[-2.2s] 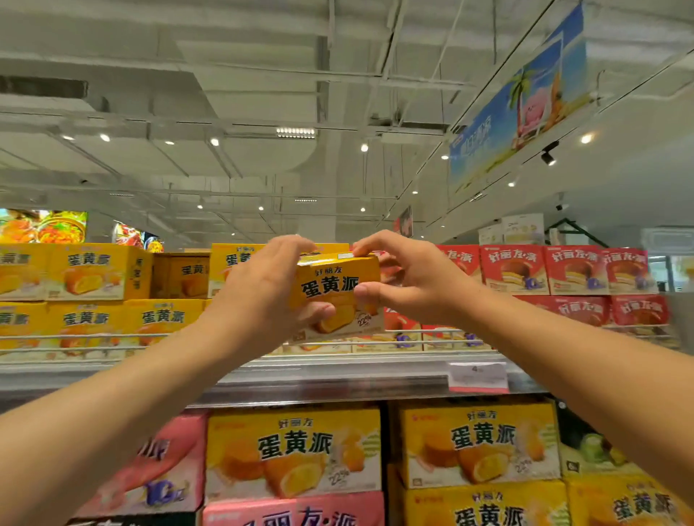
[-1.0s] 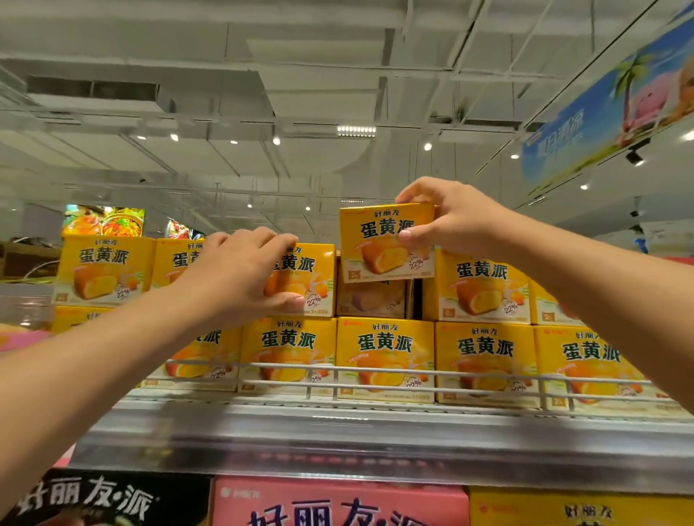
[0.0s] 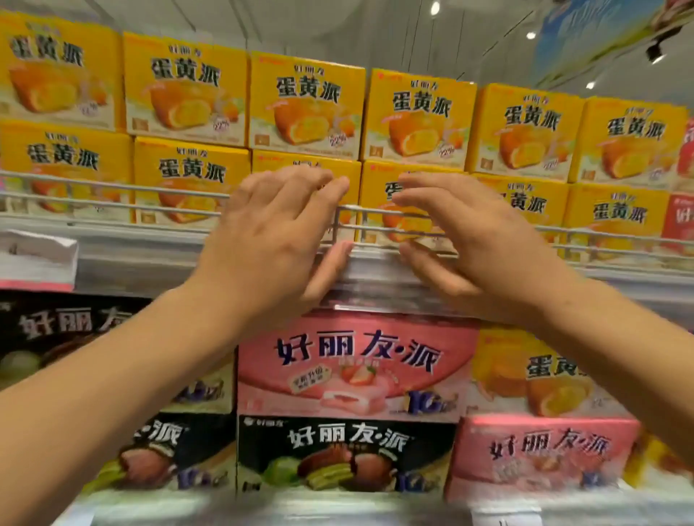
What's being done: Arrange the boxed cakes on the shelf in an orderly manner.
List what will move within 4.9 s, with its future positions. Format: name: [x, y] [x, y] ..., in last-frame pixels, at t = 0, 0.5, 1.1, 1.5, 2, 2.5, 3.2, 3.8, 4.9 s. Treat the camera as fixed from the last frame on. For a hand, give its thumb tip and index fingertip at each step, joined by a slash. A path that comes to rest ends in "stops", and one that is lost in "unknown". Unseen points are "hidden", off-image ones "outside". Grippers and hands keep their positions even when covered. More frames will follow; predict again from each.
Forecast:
pink strawberry pie box: [356, 367] [356, 367] [356, 367] [356, 367] [340, 366] [445, 454] outside outside [532, 357]
large yellow custard pie box: [548, 374] [548, 374] [548, 374] [548, 374] [548, 374] [548, 374] [555, 372] [576, 410] outside
left hand: [343, 237]/[331, 180] [335, 281]/[326, 224] [325, 386]/[316, 308] [323, 385]/[286, 307] [317, 396]/[296, 353] [441, 519]/[415, 442] [545, 389]/[466, 326] [546, 433]/[483, 365] outside/[371, 520]
right hand: [404, 238]/[397, 199] [394, 259]/[399, 206] [397, 261]/[397, 210] [397, 262]/[396, 211] [404, 431]/[392, 329] outside/[522, 420] outside outside [618, 395]/[606, 332]

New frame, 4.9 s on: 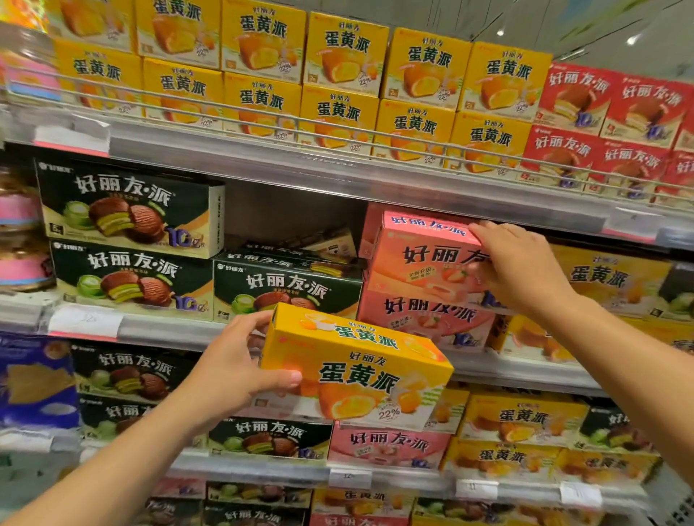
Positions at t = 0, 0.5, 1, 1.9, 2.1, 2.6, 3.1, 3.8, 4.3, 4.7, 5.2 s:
pink strawberry pie box: [436, 256] [437, 253] [434, 255] [513, 270] stops
large yellow custard pie box: [354, 369] [365, 355] [381, 366] outside outside outside outside outside outside outside outside
dark green matcha pie box: [678, 295] [678, 295] [678, 295] [678, 295] [678, 295] [678, 295] [678, 295] outside outside outside [652, 424]
left hand: [302, 377]/[282, 308] [319, 361]/[294, 300] [333, 368]/[309, 303] outside outside outside outside outside outside outside [660, 459]/[643, 404]
right hand: [469, 267]/[470, 226] [465, 250]/[461, 234] [458, 259]/[462, 222] outside outside outside outside outside outside outside outside

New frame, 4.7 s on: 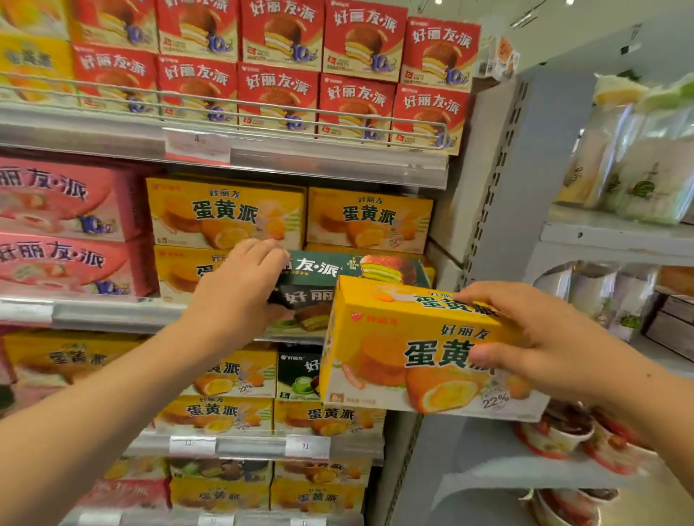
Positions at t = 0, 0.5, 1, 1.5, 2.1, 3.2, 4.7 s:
large yellow custard pie box: [434, 349] [385, 238] [380, 231] [376, 231] [385, 235] stops
dark green matcha pie box: [338, 282] [256, 361] [263, 350] [276, 347] [250, 358] outside outside
left hand: [287, 316]/[282, 261] [190, 388]/[188, 334] [198, 373]/[202, 318] [220, 370]/[222, 313] [214, 382]/[212, 325] outside outside
right hand: [467, 355]/[450, 305] [393, 241]/[393, 193] [387, 230]/[394, 196] [390, 228]/[380, 195] [271, 351]/[260, 305] outside outside

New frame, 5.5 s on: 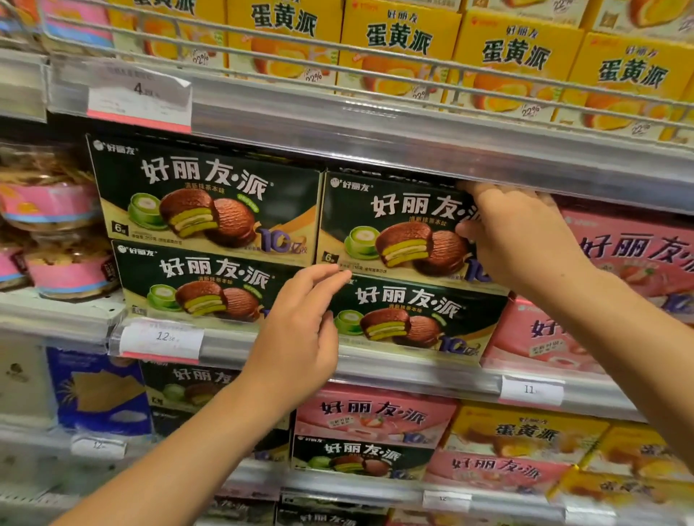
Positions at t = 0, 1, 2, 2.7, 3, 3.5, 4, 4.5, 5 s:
dark green matcha pie box: [412, 230] [421, 246] stops
pink strawberry pie box: [374, 416] [374, 416] [349, 454] outside outside outside outside outside [575, 472]
large yellow custard pie box: [520, 434] [520, 434] [520, 434] [520, 434] [520, 434] [520, 434] [528, 432] [523, 438] outside
left hand: [326, 313]/[343, 272] [316, 433]/[308, 389] [303, 482]/[308, 427] outside/[393, 483] outside/[487, 513] [546, 524]/[517, 499] [496, 426]/[443, 393] [478, 435]/[442, 396] outside/[381, 508]
right hand: [462, 222]/[469, 187] [425, 428]/[414, 365] [386, 471]/[392, 412] outside/[492, 508] outside/[574, 515] outside/[657, 525] outside/[688, 513] outside/[693, 523] [664, 514]/[631, 444]

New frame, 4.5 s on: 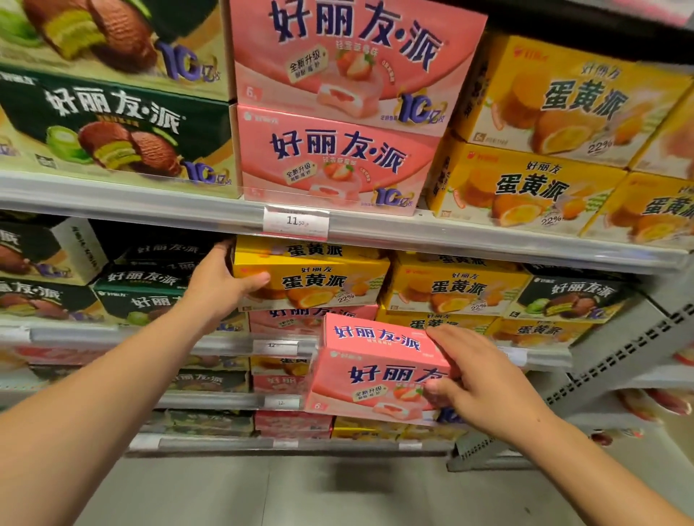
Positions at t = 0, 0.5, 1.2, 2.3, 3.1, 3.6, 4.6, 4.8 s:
pink strawberry pie box: [384, 369] [324, 292] [307, 272] [332, 275] stops
large yellow custard pie box: [311, 277] [208, 359] [224, 377] [371, 402] [670, 513] [648, 407] [663, 410] [661, 409]
dark green matcha pie box: [569, 297] [569, 297] [569, 297] [569, 297] [569, 297] [569, 297] [582, 302] [594, 325]
left hand: [268, 276]/[244, 246] [159, 386]/[137, 332] [172, 400]/[160, 345] [322, 405]/[321, 350] outside/[619, 446] [568, 315]/[571, 274] [571, 323]/[563, 282] [576, 351]/[573, 310]
right hand: [421, 380]/[421, 324] [362, 305]/[358, 254] [339, 279]/[349, 269] [362, 429]/[386, 364] outside outside/[684, 388] outside/[685, 370] outside/[685, 372]

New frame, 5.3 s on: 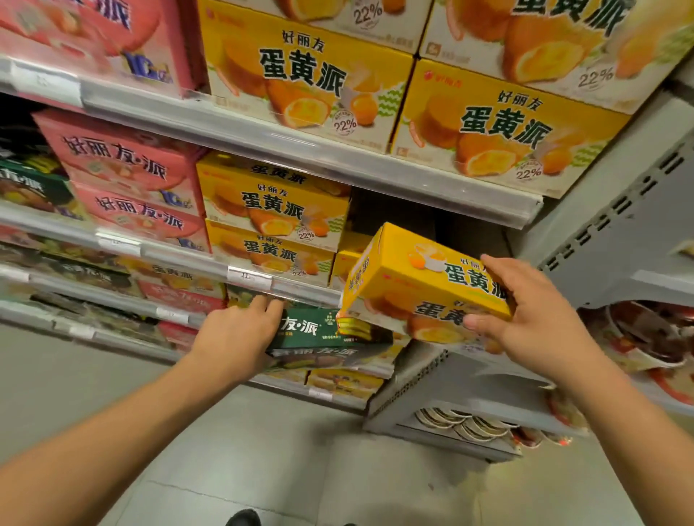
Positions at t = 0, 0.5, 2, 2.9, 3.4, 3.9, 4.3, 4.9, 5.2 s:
large yellow custard pie box: [432, 291] [419, 245] [410, 239] [410, 239] hidden hidden hidden hidden hidden
dark green matcha pie box: [320, 336] [292, 342] [347, 327] outside outside outside [6, 137] [13, 141] [4, 138]
left hand: [274, 351]/[270, 309] [247, 357]/[239, 317] [315, 339]/[310, 295] outside outside outside outside outside outside
right hand: [461, 319]/[476, 253] [426, 260]/[441, 225] [375, 348]/[372, 282] [10, 290]/[31, 218] outside outside outside/[24, 125] [2, 122]/[23, 129] outside/[10, 125]

